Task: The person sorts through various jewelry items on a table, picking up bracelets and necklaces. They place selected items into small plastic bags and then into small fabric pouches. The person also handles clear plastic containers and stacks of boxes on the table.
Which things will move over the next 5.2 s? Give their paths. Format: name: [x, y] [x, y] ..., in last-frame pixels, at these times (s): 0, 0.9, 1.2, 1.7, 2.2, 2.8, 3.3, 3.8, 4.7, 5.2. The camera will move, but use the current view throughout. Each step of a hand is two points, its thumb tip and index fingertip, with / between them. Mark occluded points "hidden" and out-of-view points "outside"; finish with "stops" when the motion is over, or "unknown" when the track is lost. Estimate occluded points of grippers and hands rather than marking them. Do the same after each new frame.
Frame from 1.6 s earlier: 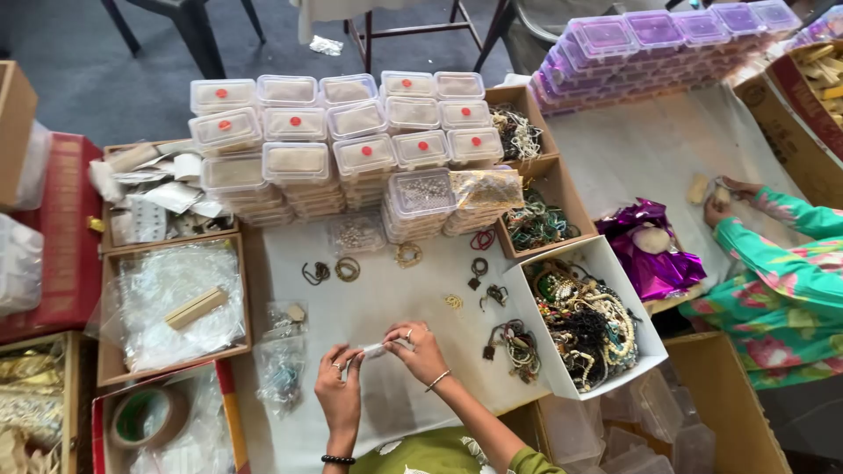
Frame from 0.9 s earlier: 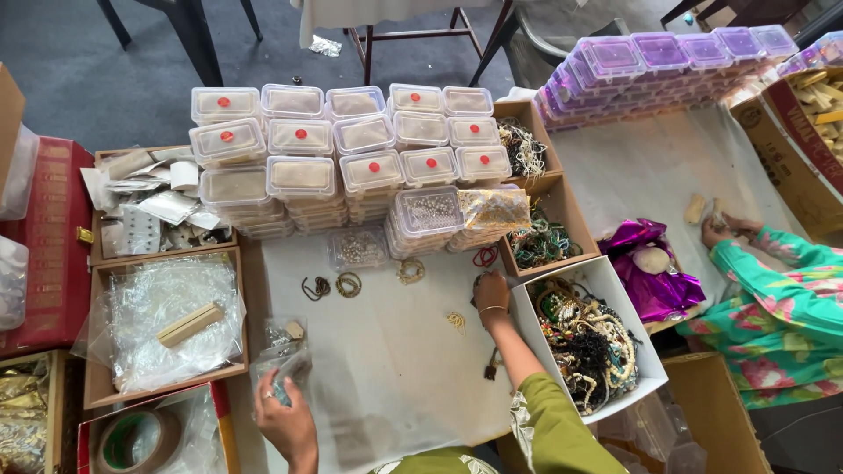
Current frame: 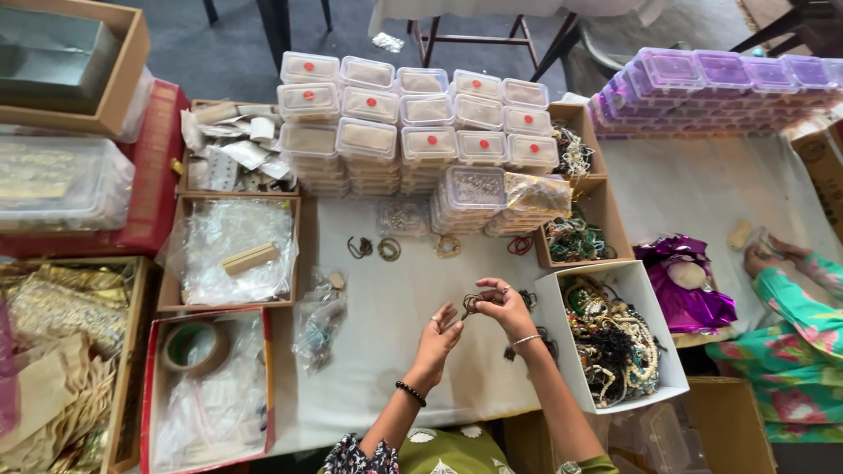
dark bracelet with pendant: [474, 302] [453, 338] [451, 340] [463, 338] [431, 348] [440, 365] [421, 349] [356, 342] [425, 338] [413, 332]
small clear zip bag: hidden hidden hidden hidden hidden hidden hidden [285, 346] [213, 332] [379, 325]
left hand: [459, 323]/[452, 306] [432, 331]/[442, 328] [404, 348]/[407, 339] [218, 395]/[215, 391] [188, 360]/[187, 356] [242, 304]/[242, 301] [265, 344]/[259, 330] [271, 346]/[281, 338] [220, 337]/[218, 334] [360, 332]/[363, 321]
right hand: [478, 305]/[478, 285] [448, 340]/[443, 328] [448, 338]/[442, 328] [466, 332]/[464, 324] [445, 343]/[443, 334] [455, 361]/[458, 351] [439, 346]/[440, 335] [383, 340]/[376, 335] [434, 333]/[427, 330] [414, 324]/[406, 328]

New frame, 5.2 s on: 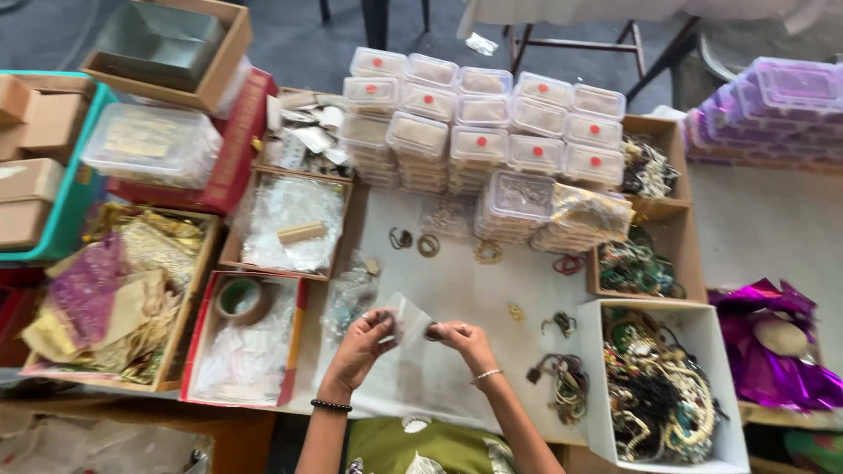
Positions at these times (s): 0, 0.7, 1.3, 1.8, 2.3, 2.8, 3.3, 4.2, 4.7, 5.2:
dark bracelet with pendant: [432, 332] [433, 345] [450, 362] [456, 344] [471, 337] [466, 335] [457, 343] [464, 336] stops
small clear zip bag: [408, 320] [424, 337] [447, 353] [449, 335] [458, 332] [442, 330] [440, 340] [455, 336] [454, 336] [452, 348]
left hand: [388, 322]/[393, 313] [425, 345]/[419, 337] [322, 329]/[324, 320] [369, 327]/[362, 304] [439, 348]/[440, 345] [440, 340]/[437, 343] [446, 348]/[443, 350] [437, 337]/[440, 333] [440, 339]/[436, 325] [456, 378]/[462, 321]
right hand: [443, 326]/[435, 329] [434, 352]/[432, 348] [453, 361]/[457, 358] [455, 346]/[458, 342] [472, 338]/[471, 338] [457, 355]/[463, 341] [456, 355]/[456, 346] [470, 339]/[463, 336] [473, 339]/[464, 338] [456, 345]/[457, 346]

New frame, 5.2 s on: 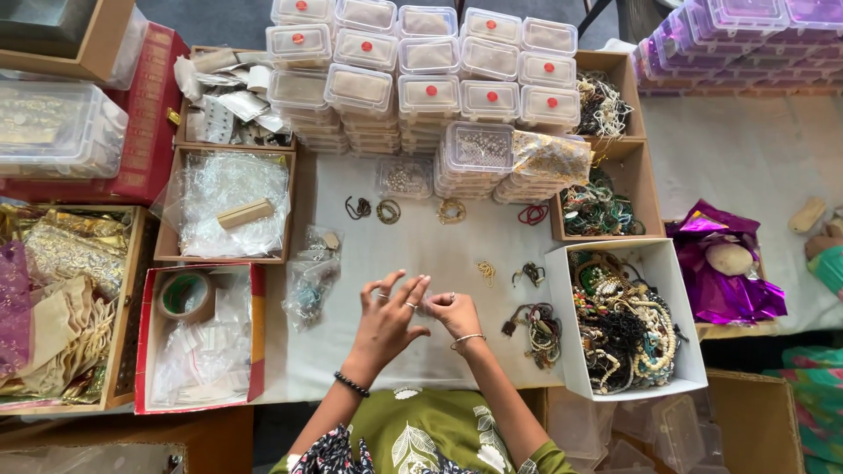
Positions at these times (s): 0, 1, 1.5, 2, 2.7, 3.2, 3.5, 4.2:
dark bracelet with pendant: [433, 299] [424, 298] [423, 302] [421, 302] [431, 301] [448, 301] [456, 300] [449, 307]
small clear zip bag: [420, 307] [413, 303] [417, 308] [420, 306] [428, 305] [447, 305] [457, 301] [454, 305]
left hand: [427, 335]/[426, 279] [427, 315]/[414, 286] [427, 316]/[417, 290] [432, 314]/[422, 287] [442, 310]/[432, 285] [455, 310]/[447, 288] [463, 312]/[456, 283] [438, 293]/[441, 294]
right hand: [424, 304]/[425, 304] [433, 303]/[434, 297] [433, 304]/[427, 296] [432, 300]/[430, 290] [438, 295]/[439, 289] [456, 312]/[448, 271] [463, 306]/[462, 269] [477, 302]/[468, 290]

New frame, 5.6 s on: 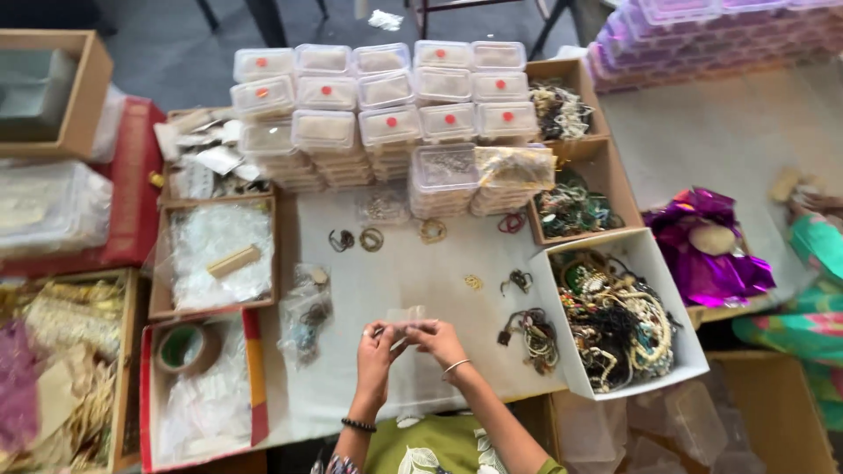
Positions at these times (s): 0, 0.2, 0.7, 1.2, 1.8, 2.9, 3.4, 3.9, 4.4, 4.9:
small clear zip bag: [406, 321] [410, 313] [402, 321] [407, 323] [421, 332] [415, 340] [386, 351] [408, 324] [425, 325] [422, 325]
red bead bracelet: [511, 222] [511, 222] [511, 222] [511, 222] [511, 222] [515, 224] [518, 235] [492, 266] [436, 313] [423, 314]
left hand: [388, 328]/[389, 325] [394, 323]/[392, 321] [407, 322]/[399, 325] [401, 326]/[398, 324] [431, 347]/[416, 308] [428, 348]/[418, 320] [402, 350]/[386, 330] [427, 330]/[408, 308] [445, 332]/[425, 305] [438, 330]/[421, 307]
right hand: [410, 329]/[404, 327] [427, 320]/[422, 320] [413, 328]/[417, 328] [416, 331]/[416, 327] [424, 334]/[429, 332] [505, 241]/[505, 245] [512, 242]/[513, 240] [497, 268]/[494, 274] [450, 312]/[444, 311] [436, 319]/[433, 307]

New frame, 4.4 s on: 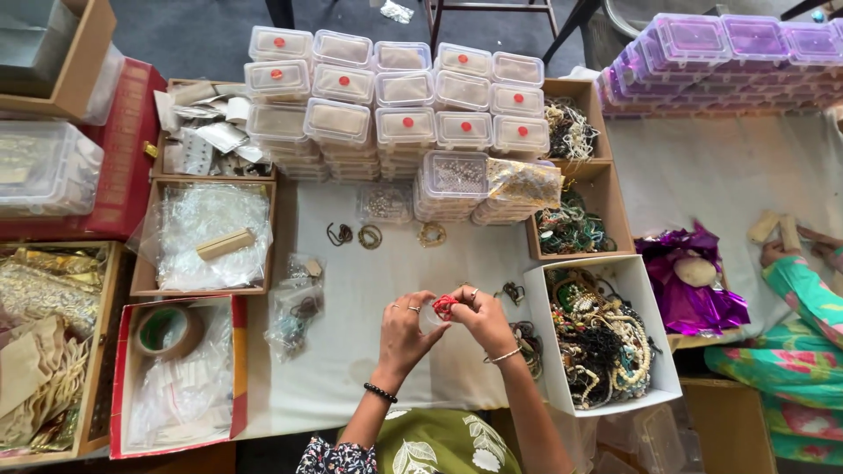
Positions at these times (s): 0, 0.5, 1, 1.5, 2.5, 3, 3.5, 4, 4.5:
small clear zip bag: [429, 316] [427, 315] [423, 319] [440, 331] [422, 336] [419, 326] [394, 342] [294, 351] [293, 355]
red bead bracelet: [444, 305] [434, 305] [429, 310] [441, 328] [422, 334] [409, 336] [397, 337] [296, 352] [293, 358]
left hand: [448, 324]/[431, 296] [441, 323]/[428, 299] [438, 320]/[426, 301] [450, 338]/[445, 313] [434, 344]/[422, 314] [426, 342]/[413, 305] [404, 355]/[399, 329] [293, 339]/[276, 335] [211, 335]/[204, 333]
right hand: [454, 306]/[448, 304] [442, 311]/[439, 300] [436, 316]/[435, 307] [442, 324]/[447, 308] [427, 333]/[414, 325] [425, 326]/[420, 315] [412, 343]/[408, 336] [413, 332]/[409, 315] [425, 325]/[422, 312]

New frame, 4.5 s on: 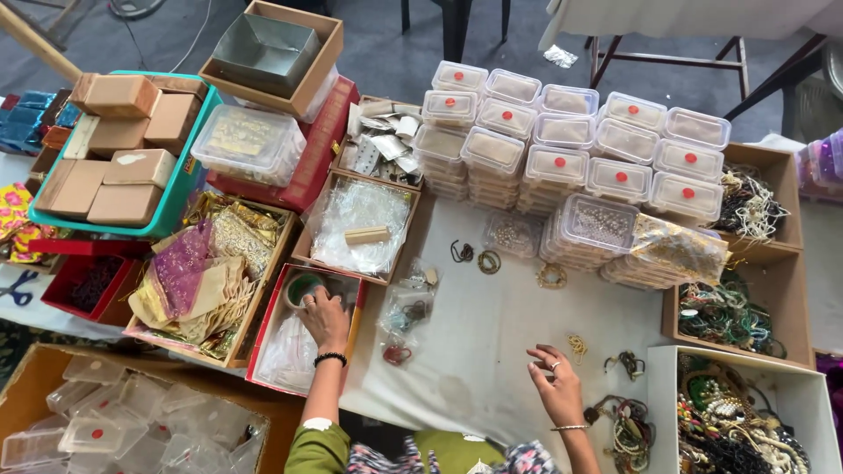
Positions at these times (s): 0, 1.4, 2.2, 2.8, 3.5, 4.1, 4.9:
small clear zip bag: hidden [470, 353] [515, 356] [519, 346] [470, 299] [479, 314] [491, 332]
olive-gold bead bracelet: [489, 261] [489, 261] [489, 261] [489, 261] [494, 265] [490, 295] [498, 323]
left hand: [343, 308]/[339, 304] [456, 354]/[467, 345] [514, 360]/[512, 349] [513, 380]/[514, 327] [486, 314]/[468, 285] [498, 329]/[475, 297] [505, 341]/[496, 308]
right hand: [531, 365]/[530, 351] [483, 364]/[478, 345] [518, 358]/[522, 348] [509, 353]/[524, 360] [495, 281]/[496, 283] [497, 302]/[495, 299] [506, 326]/[501, 318]

